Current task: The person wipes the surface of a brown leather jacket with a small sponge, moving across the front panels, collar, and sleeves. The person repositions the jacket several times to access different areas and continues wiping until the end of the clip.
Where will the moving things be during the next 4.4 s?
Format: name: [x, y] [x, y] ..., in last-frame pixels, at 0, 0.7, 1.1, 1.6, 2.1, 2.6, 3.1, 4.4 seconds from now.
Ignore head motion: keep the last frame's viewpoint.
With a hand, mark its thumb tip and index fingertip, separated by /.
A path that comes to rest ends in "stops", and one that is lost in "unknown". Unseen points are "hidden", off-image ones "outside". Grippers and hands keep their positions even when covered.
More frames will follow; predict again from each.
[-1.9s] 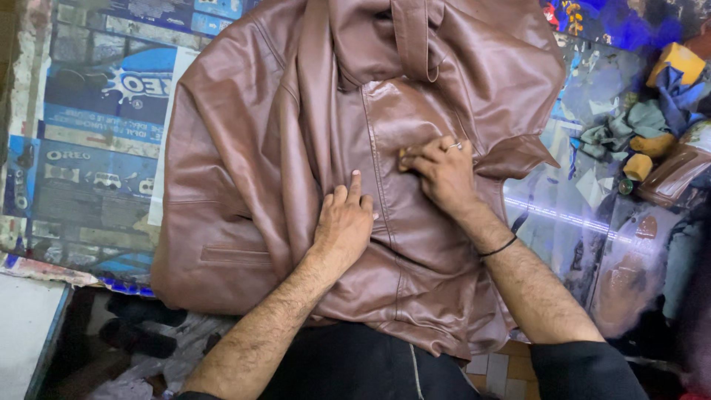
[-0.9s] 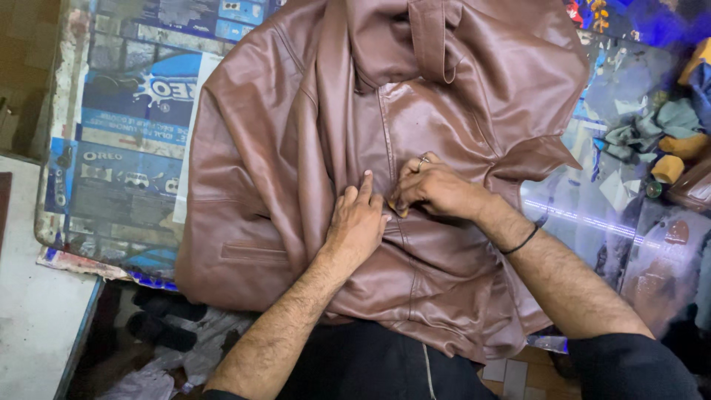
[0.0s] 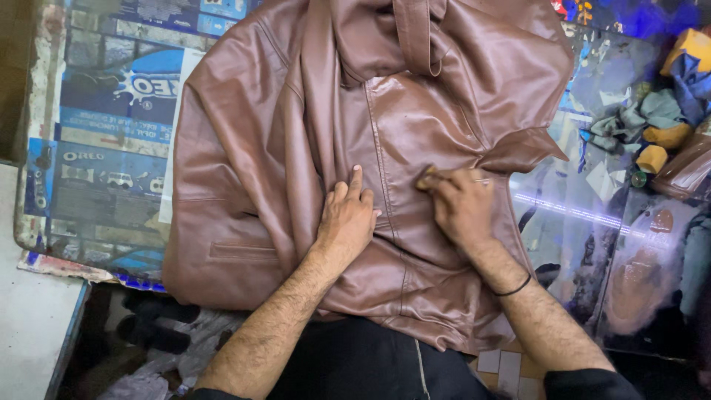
brown leather jacket: [358, 167] [357, 166] [351, 160] [349, 157] [353, 158] [357, 153] [352, 145] [360, 143]
small brown-stained yellow sponge: [428, 179] [431, 194] [440, 154] [442, 141] [449, 158] [408, 124] [440, 100] [413, 96]
left hand: [375, 213]/[364, 198] [375, 211]/[365, 197] [375, 215]/[364, 201] [374, 216]/[364, 200] [374, 219]/[365, 201] [371, 171]/[369, 144] [354, 173]/[351, 144] [386, 60]/[417, 32]
right hand: [436, 190]/[426, 181] [444, 198]/[437, 189] [441, 168]/[439, 159] [440, 157]/[437, 148] [437, 173]/[438, 163] [408, 147]/[407, 128] [434, 118]/[437, 104] [408, 106]/[415, 89]

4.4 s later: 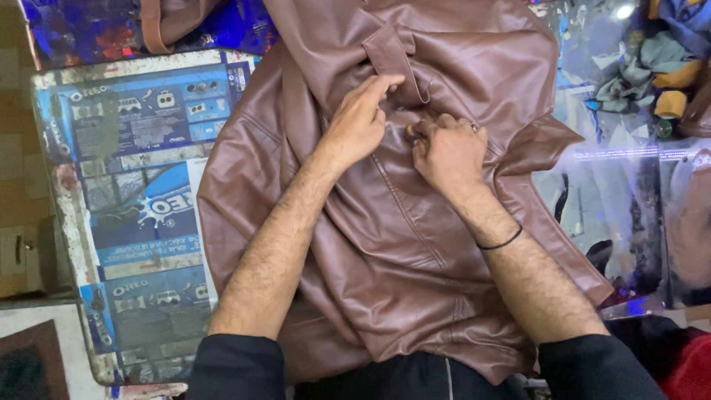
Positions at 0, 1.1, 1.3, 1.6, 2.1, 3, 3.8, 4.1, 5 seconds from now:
brown leather jacket: [380, 189] [381, 183] [385, 187] [384, 187] [389, 182] [372, 148] [398, 178] [416, 189] [412, 202]
small brown-stained yellow sponge: [414, 130] [554, 196] [666, 206] [665, 228] stops
left hand: [378, 108]/[397, 74] [381, 159]/[379, 131] [391, 202]/[378, 187] [407, 222]/[382, 192] [406, 197]/[376, 161] [389, 80]/[380, 26] [430, 268]/[405, 214] [411, 280]/[402, 263] [332, 381]/[335, 383]
right hand: [413, 139]/[414, 121] [548, 212]/[567, 193] [654, 212]/[703, 198] [589, 198]/[657, 175] [581, 99]/[616, 88] [617, 123]/[660, 97] [604, 275]/[581, 212] [627, 276]/[595, 213] [590, 285]/[543, 221]

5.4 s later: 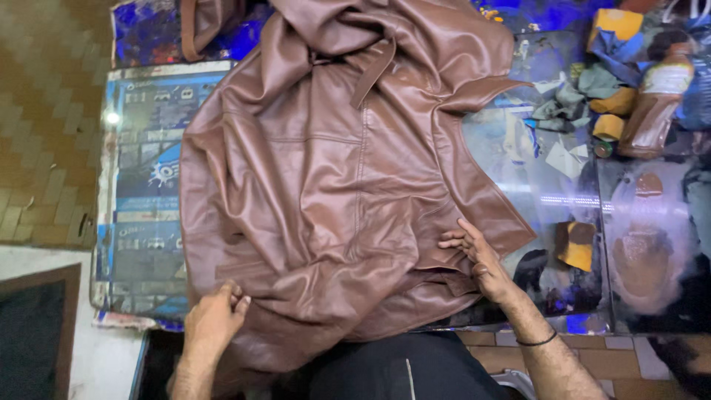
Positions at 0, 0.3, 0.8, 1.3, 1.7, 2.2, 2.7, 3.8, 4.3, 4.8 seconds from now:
brown leather jacket: [339, 178] [349, 161] [346, 165] [358, 161] [341, 153] [349, 154] [350, 158] [333, 180] [310, 183] [301, 173]
small brown-stained yellow sponge: [575, 244] [575, 244] [575, 244] [575, 244] [575, 244] [651, 242] [653, 249] [590, 254] [460, 206] [439, 208]
left hand: [246, 297]/[235, 294] [352, 246]/[347, 231] [346, 269]/[341, 210] [399, 265]/[385, 211] [391, 230]/[385, 195] [392, 229]/[384, 194] [389, 228]/[381, 193] [399, 235]/[389, 202] [389, 209]/[383, 179] [364, 199]/[355, 166]
right hand: [484, 271]/[460, 219] [482, 285]/[465, 232] [457, 304]/[456, 248] [438, 296]/[437, 243] [556, 239]/[591, 219] [650, 246]/[663, 235] [652, 239]/[655, 229] [598, 257]/[630, 236] [467, 207]/[479, 191] [439, 207]/[454, 191]

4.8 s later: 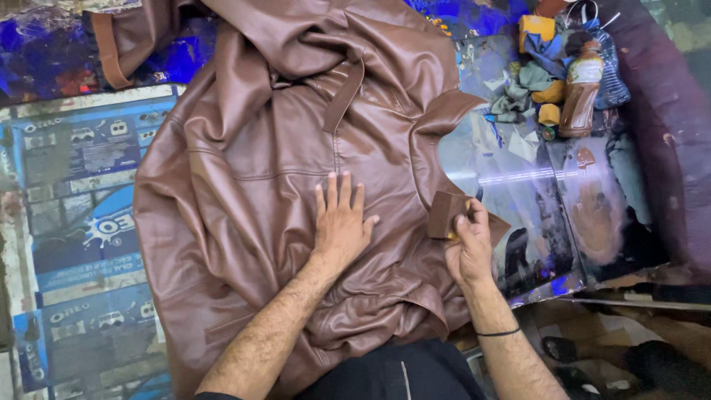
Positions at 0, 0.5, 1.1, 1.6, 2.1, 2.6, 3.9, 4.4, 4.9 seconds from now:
brown leather jacket: [298, 200] [305, 194] [304, 194] [303, 197] [315, 198] [312, 198] [322, 187] stops
small brown-stained yellow sponge: [448, 216] [397, 184] [373, 155] [407, 173] [374, 160] [369, 187] [369, 182] [359, 159] [384, 178]
left hand: [376, 220]/[359, 184] [377, 221]/[345, 172] [376, 223]/[340, 170] [368, 216]/[341, 170] [367, 223]/[333, 169] [361, 223]/[334, 168] [356, 234]/[330, 183] [356, 235]/[328, 184] [378, 258]/[332, 207]
right hand: [459, 220]/[468, 201] [412, 189]/[405, 180] [396, 154]/[386, 151] [411, 193]/[407, 183] [386, 168]/[374, 165] [393, 189]/[380, 184] [390, 190]/[377, 186] [379, 165]/[365, 160] [400, 198]/[384, 193]

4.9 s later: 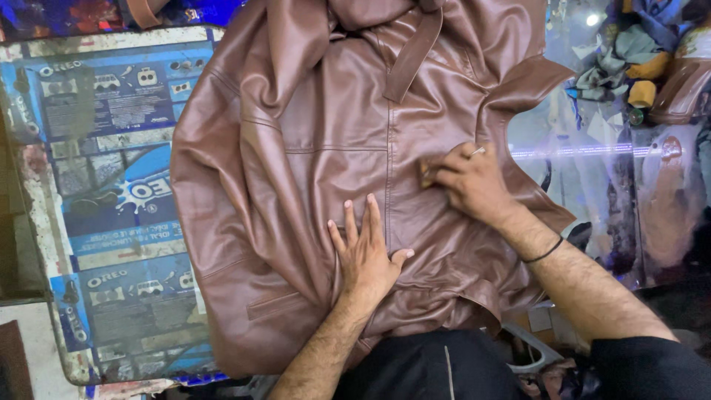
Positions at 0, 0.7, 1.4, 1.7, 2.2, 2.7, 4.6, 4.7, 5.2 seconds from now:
brown leather jacket: [355, 178] [358, 173] [361, 175] [359, 172] [361, 168] [387, 133] hidden [491, 112] [403, 158]
small brown-stained yellow sponge: [429, 171] [399, 216] [390, 184] [399, 180] [436, 160] outside outside outside [644, 240]
right hand: [440, 189]/[424, 183] [424, 214]/[403, 209] [420, 179]/[399, 174] [420, 189]/[402, 184] [446, 171]/[427, 162] outside outside outside [661, 261]/[668, 224]

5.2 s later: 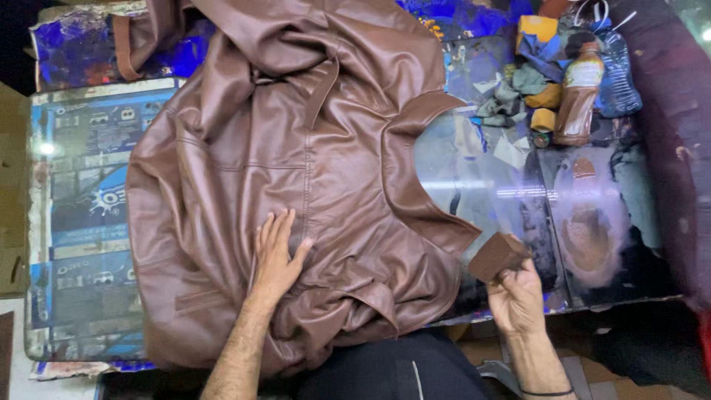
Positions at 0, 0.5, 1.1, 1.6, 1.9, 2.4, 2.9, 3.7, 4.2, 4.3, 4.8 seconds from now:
brown leather jacket: [289, 183] [268, 194] [257, 187] [254, 199] [259, 205] [256, 204] [250, 209] [256, 207] [260, 208] stops
small brown-stained yellow sponge: [497, 257] [394, 279] [396, 291] [423, 247] [405, 260] [391, 282] [389, 252] [353, 216] [353, 216] [336, 238] [349, 237]
left hand: [310, 242]/[291, 211] [297, 278]/[283, 233] [308, 278]/[311, 258] [337, 330]/[329, 316] [325, 296]/[313, 248] [339, 274]/[326, 237] [345, 274]/[324, 232] [351, 285]/[317, 231] stops
right hand: [508, 274]/[516, 243] [411, 281]/[374, 258] [416, 290]/[384, 261] [441, 248]/[417, 222] [424, 257]/[401, 235] [400, 275]/[389, 257] [387, 257]/[401, 233] [358, 222]/[357, 216] [354, 228]/[351, 220] [348, 245]/[344, 236] [361, 237]/[355, 229]

